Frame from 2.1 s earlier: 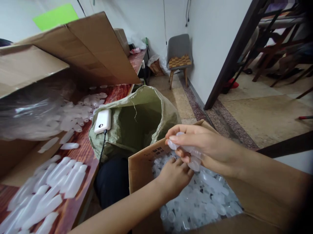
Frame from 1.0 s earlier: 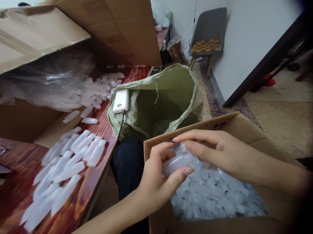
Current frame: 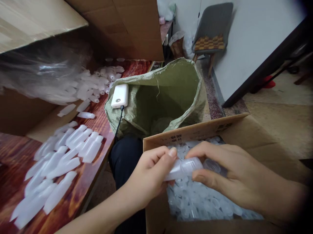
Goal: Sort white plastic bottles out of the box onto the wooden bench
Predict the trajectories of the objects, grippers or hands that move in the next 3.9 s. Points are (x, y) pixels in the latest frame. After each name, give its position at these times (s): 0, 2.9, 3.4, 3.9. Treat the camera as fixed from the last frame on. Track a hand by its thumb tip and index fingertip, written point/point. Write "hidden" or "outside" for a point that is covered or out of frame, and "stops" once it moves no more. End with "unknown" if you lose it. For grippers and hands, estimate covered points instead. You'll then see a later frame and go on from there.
white plastic bottle: (177, 170) hidden (68, 196) (68, 196)
translucent plastic cap: (193, 166) hidden (81, 178) (81, 178)
translucent plastic cap: hidden (222, 128) (227, 121) (225, 129)
right hand: (188, 172)/(187, 166) (216, 136)/(208, 127) (223, 125)/(217, 117) (228, 130)/(215, 122)

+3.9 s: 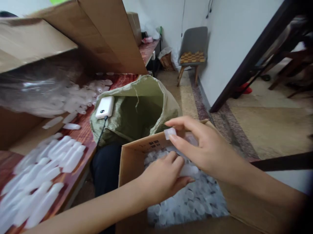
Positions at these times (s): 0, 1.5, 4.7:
white plastic bottle: hidden (130, 203) (146, 170)
translucent plastic cap: (170, 133) (145, 198) (161, 169)
right hand: (171, 134)/(165, 128) (146, 218)/(139, 190) unknown

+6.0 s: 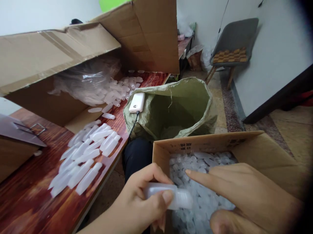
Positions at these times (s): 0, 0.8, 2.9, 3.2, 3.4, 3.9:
white plastic bottle: (165, 196) (144, 137) hidden (113, 127) stops
translucent plastic cap: (184, 199) (155, 140) hidden hidden hidden hidden
left hand: (177, 193)/(170, 193) (142, 141)/(149, 134) unknown

